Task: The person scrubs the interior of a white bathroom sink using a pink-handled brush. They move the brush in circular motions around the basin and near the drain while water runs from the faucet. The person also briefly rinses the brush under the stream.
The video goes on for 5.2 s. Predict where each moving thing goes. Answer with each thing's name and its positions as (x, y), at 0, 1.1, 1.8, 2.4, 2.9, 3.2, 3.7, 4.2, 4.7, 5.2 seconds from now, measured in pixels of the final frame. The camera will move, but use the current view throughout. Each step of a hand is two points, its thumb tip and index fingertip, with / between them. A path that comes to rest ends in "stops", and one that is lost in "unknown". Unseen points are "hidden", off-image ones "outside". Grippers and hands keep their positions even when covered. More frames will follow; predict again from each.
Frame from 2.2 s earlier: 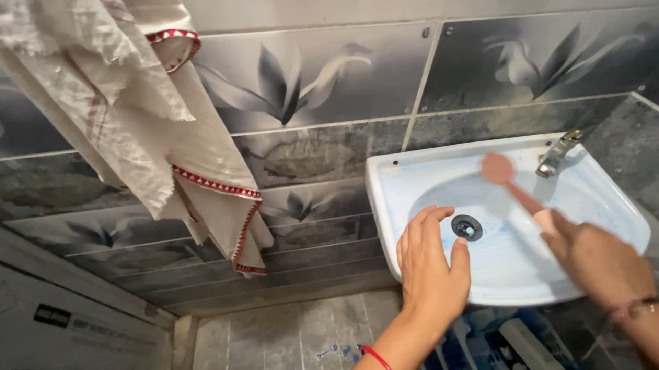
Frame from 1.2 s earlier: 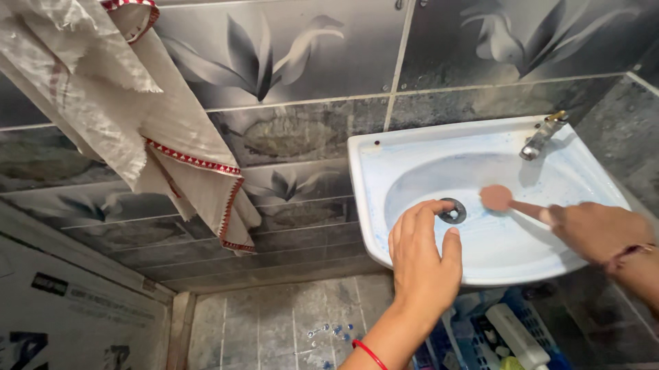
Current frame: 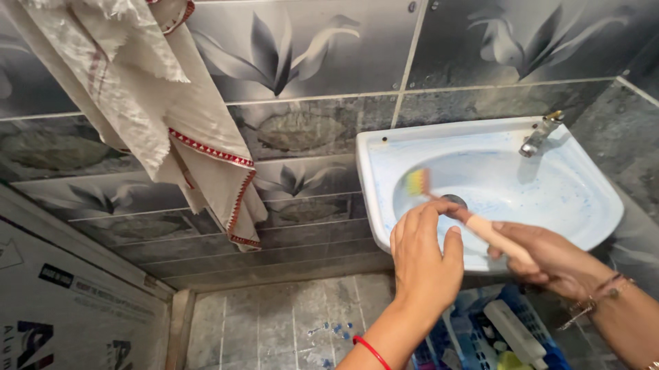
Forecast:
pink-handled scrub brush: (468, 219) (521, 205) (519, 204) (532, 230) (513, 253) (621, 225) (603, 161) (600, 158) (618, 264) (507, 247)
left hand: (454, 231)/(453, 207) (440, 223)/(442, 204) (444, 217)/(446, 200) (434, 214)/(437, 197) (430, 221)/(434, 204) (478, 234)/(484, 217) (534, 224)/(539, 208) (534, 228)/(538, 212) (483, 240)/(492, 225) (407, 229)/(416, 212)
right hand: (504, 227)/(493, 242) (551, 222)/(546, 214) (534, 209)/(542, 214) (550, 240)/(550, 235) (557, 283)/(543, 247) outside/(650, 231) (633, 198)/(629, 168) (635, 191)/(625, 167) (638, 306)/(628, 262) (526, 263)/(520, 254)

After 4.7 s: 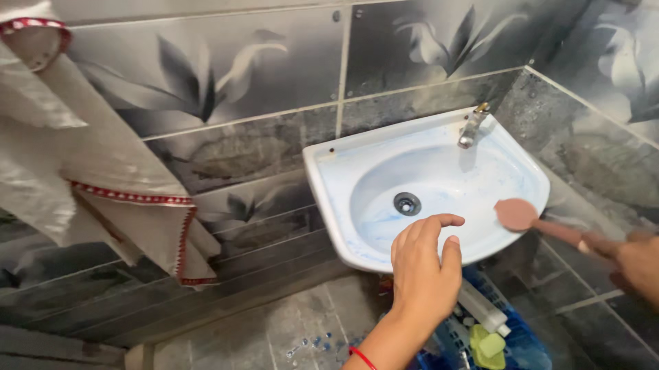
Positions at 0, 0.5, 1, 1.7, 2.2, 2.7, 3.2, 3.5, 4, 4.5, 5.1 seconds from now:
pink-handled scrub brush: (563, 232) (470, 236) (420, 214) (415, 195) (406, 180) (409, 178) (462, 246) (423, 212) (450, 238) (463, 232) (467, 224)
left hand: (453, 242)/(458, 225) (378, 245)/(385, 226) (369, 230)/(362, 206) (386, 221)/(382, 201) (380, 224)/(375, 204) (369, 214)/(364, 192) (359, 211)/(357, 190) (362, 209)/(358, 191) (387, 217)/(384, 198) (407, 225)/(402, 204) (415, 227)/(411, 207)
right hand: (586, 268)/(571, 230) (490, 249)/(482, 240) (445, 218)/(443, 221) (439, 234)/(439, 202) (430, 224)/(428, 192) (431, 211)/(452, 206) (472, 268)/(467, 241) (444, 227)/(444, 212) (480, 251)/(469, 232) (496, 242)/(481, 230) (492, 234)/(484, 219)

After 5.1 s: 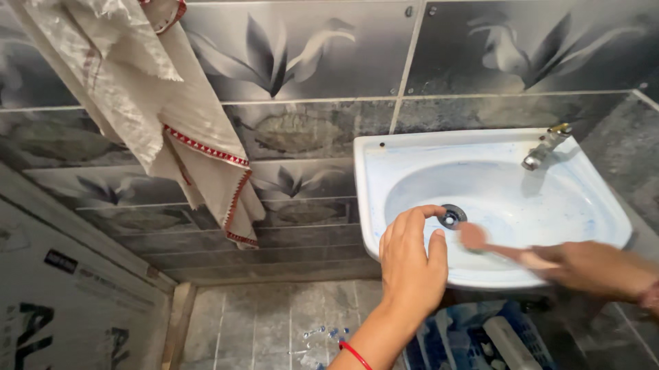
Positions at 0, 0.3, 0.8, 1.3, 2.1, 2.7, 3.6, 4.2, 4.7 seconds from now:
pink-handled scrub brush: (512, 254) (468, 227) (468, 213) (456, 220) (482, 262) (555, 246) (470, 257) (645, 225) (612, 176)
left hand: (438, 233)/(439, 213) (429, 233)/(432, 212) (387, 220)/(392, 202) (408, 212)/(414, 195) (403, 216)/(408, 200) (399, 224)/(406, 211) (422, 232)/(430, 219) (507, 256)/(518, 241) (529, 253)/(537, 238)
right hand: (538, 272)/(534, 255) (495, 236)/(485, 242) (479, 229)/(471, 230) (464, 255)/(470, 237) (508, 282)/(512, 267) (518, 266)/(518, 250) (501, 278)/(495, 260) outside (641, 210)/(641, 192)

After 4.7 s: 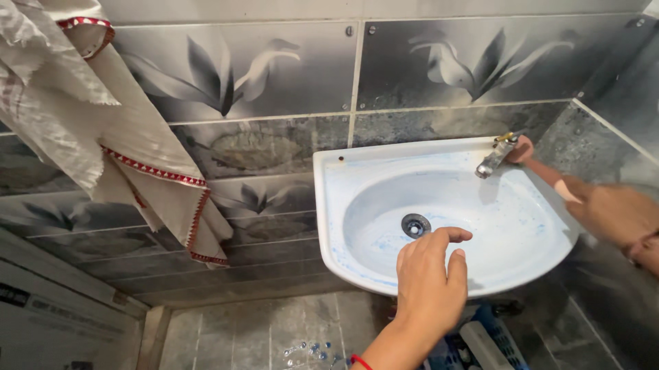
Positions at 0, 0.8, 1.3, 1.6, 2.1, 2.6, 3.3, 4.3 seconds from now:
pink-handled scrub brush: (548, 175) (566, 316) (481, 306) (533, 257) (442, 260) (440, 248) (399, 217) (409, 210)
left hand: (459, 255)/(466, 239) (428, 297)/(441, 285) (355, 276)/(369, 260) (365, 267)/(377, 253) (386, 261)/(394, 244) (354, 258)/(360, 242) (349, 246)/(358, 232) (389, 257)/(387, 228)
right hand: (575, 205)/(574, 188) outside/(598, 323) (514, 362)/(513, 316) (574, 286)/(558, 258) (480, 274)/(467, 250) (469, 260)/(455, 239) (413, 253)/(422, 226) (425, 252)/(429, 224)

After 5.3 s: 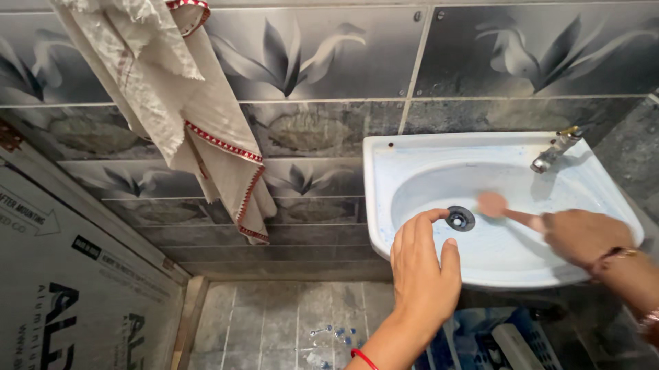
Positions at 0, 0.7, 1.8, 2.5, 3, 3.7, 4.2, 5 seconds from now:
pink-handled scrub brush: (523, 218) (538, 248) (498, 190) outside (623, 180) outside (560, 334) (570, 272)
left hand: (451, 243)/(443, 214) (420, 231)/(419, 206) (399, 205)/(403, 184) (486, 239)/(492, 215) (532, 255)/(535, 231) (526, 278)/(536, 257) (436, 268)/(447, 247) (397, 234)/(406, 213)
right hand: (550, 230)/(550, 234) (546, 273)/(547, 256) (504, 226)/(517, 209) outside (640, 215)/(641, 195) outside outside/(600, 356) (581, 294)/(588, 269)

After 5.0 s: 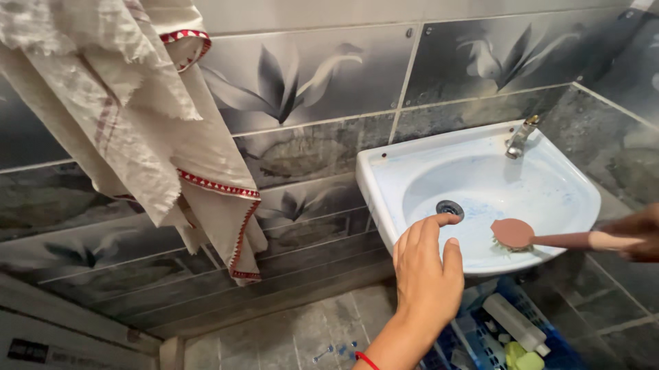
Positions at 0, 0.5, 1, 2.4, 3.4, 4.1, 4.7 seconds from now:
pink-handled scrub brush: (567, 241) (522, 205) (534, 209) (481, 213) (494, 170) (489, 171) (511, 237)
left hand: (453, 243)/(455, 221) (474, 237)/(472, 218) (477, 231)/(475, 213) (451, 205)/(451, 189) (433, 217)/(432, 200) (413, 205)/(411, 186) (419, 200)/(418, 180)
right hand: (585, 257)/(579, 235) (543, 220)/(539, 213) (559, 219)/(550, 208) (512, 221)/(504, 244) (508, 197)/(511, 177) (503, 201)/(508, 181) (532, 268)/(518, 241)

